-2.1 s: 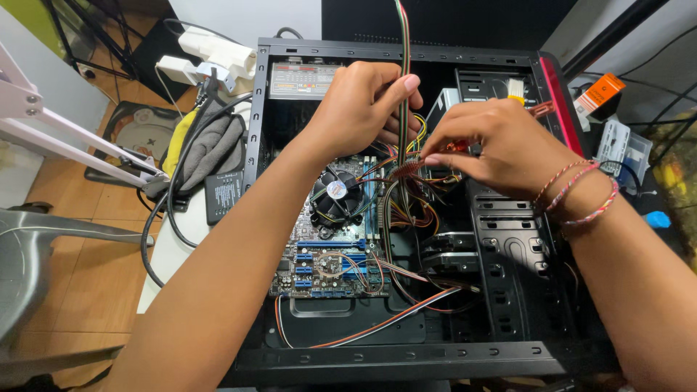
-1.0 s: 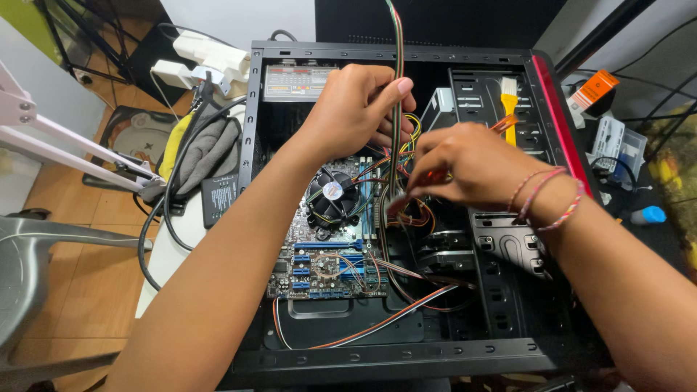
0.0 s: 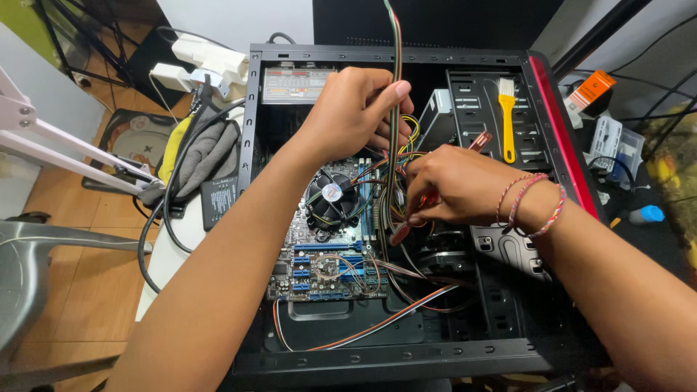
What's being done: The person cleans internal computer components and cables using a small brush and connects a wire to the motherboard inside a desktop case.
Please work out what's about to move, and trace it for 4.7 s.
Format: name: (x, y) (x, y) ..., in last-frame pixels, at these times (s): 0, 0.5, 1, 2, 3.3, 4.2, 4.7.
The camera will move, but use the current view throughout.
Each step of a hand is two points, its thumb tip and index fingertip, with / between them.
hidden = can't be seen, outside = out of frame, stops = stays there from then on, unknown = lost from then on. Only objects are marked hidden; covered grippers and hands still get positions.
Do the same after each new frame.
red toothbrush: (436, 191) (442, 171) (459, 146) (489, 73) (498, 86) (466, 125) (461, 147)
multicolored ribbon cable with black connector: (394, 131) (394, 131) (391, 130) (385, 156) (394, 151) (397, 153) (395, 147)
left hand: (406, 84)/(405, 109) (405, 83)/(404, 108) (392, 75)/(404, 80) (408, 75)/(415, 56) (403, 89)/(427, 49) (399, 76)/(415, 36) (391, 70)/(408, 30)
right hand: (417, 224)/(408, 214) (411, 199)/(409, 187) (422, 170)/(425, 161) (466, 66)/(463, 49) (461, 73)/(468, 72) (424, 141)/(430, 133) (429, 170)/(431, 158)

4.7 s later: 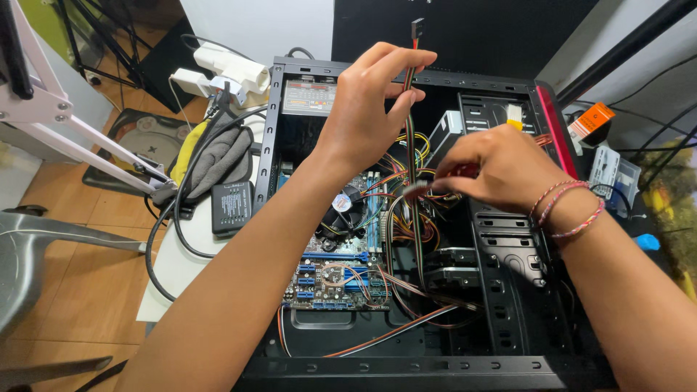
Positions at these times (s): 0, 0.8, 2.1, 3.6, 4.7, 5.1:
red toothbrush: (472, 168) (474, 178) (561, 98) (520, 159) stops
small yellow paintbrush: (515, 125) (515, 125) (515, 125) (510, 128) (484, 107) (512, 91)
multicolored ribbon cable with black connector: (412, 163) (415, 161) (414, 166) (371, 187) (373, 184) (382, 181)
left hand: (413, 91)/(433, 56) (409, 86)/(428, 47) (420, 99)/(435, 67) (430, 126)/(435, 121) (419, 108)/(417, 113) (420, 121)/(422, 109)
right hand: (441, 187)/(443, 176) (440, 197)/(447, 187) (528, 105)/(526, 91) (519, 135)/(531, 138) (483, 112)/(487, 112) (498, 88)/(512, 81)

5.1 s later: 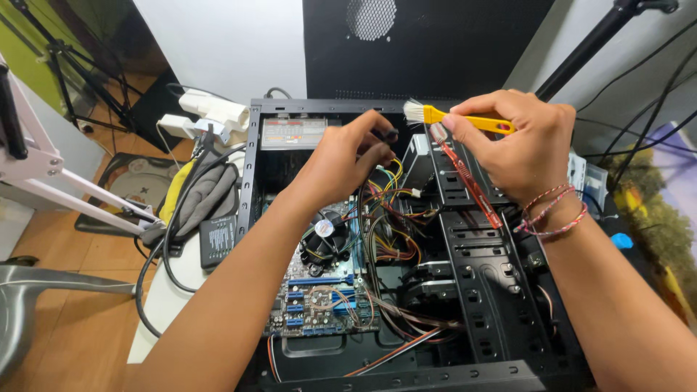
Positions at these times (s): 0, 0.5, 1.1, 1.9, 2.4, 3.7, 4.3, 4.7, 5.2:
small yellow paintbrush: (458, 120) (442, 123) (450, 124) (447, 123) (448, 131) (447, 126) (451, 121) (444, 128) (444, 127)
multicolored ribbon cable with black connector: (358, 207) (360, 206) (359, 208) (359, 211) (359, 224) (353, 218) (354, 219) (346, 220) (352, 220)
left hand: (387, 148)/(388, 137) (387, 160)/(388, 149) (387, 153)/(388, 144) (386, 156)/(389, 144) (395, 165)/(386, 152) (393, 165)/(377, 132) (393, 164)/(374, 127) (392, 156)/(372, 124) (391, 154)/(373, 122)
right hand: (450, 116)/(462, 109) (449, 123)/(441, 116) (455, 122)/(448, 119) (455, 122)/(452, 120) (452, 132)/(448, 131) (453, 128)/(445, 122) (458, 122)/(447, 116) (454, 133)/(441, 125) (453, 132)/(442, 124)

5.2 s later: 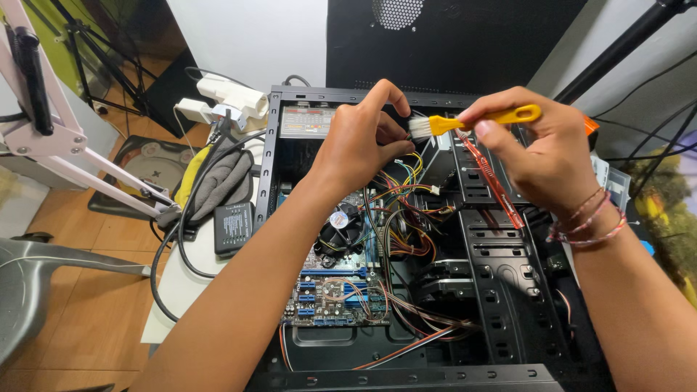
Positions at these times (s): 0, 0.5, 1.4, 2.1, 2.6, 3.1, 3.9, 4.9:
small yellow paintbrush: (474, 121) (470, 129) (487, 109) (499, 153) (487, 161) hidden hidden hidden
multicolored ribbon cable with black connector: (369, 212) (361, 212) (370, 211) (379, 205) (377, 210) (399, 211) (425, 213) (324, 310)
left hand: (413, 148)/(397, 114) (413, 149)/(398, 113) (412, 148)/(400, 112) (422, 138)/(419, 117) (428, 125)/(412, 105) (415, 107)/(377, 101) (401, 139)/(386, 124) (298, 175)/(303, 168)
right hand: (483, 126)/(471, 118) (478, 136)/(464, 126) (496, 107)/(485, 104) (480, 141)/(494, 134) (467, 140)/(483, 126) (428, 151)/(421, 126) (441, 147)/(414, 128) (333, 309)/(306, 295)

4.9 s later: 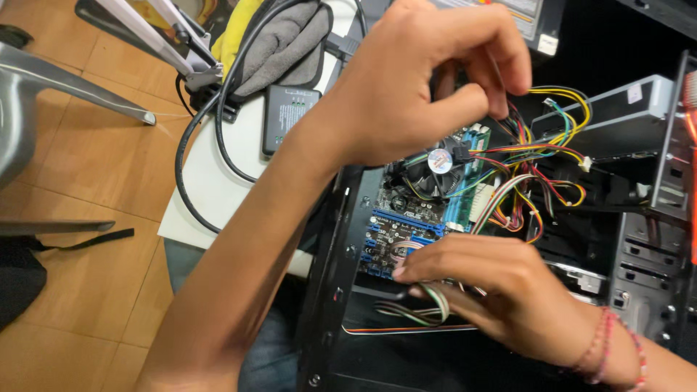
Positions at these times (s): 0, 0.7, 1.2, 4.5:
multicolored ribbon cable with black connector: (430, 305) (388, 304) stops
bundle of red, yellow and black power wires: (528, 142) (498, 140) (501, 141) (503, 144)
left hand: (470, 100)/(489, 91) (443, 90)/(461, 75) (437, 84)/(463, 74) (448, 99)/(468, 96)
right hand: (437, 302)/(410, 277) (394, 275)/(381, 260) (398, 279)/(374, 256) (391, 281)/(379, 266)

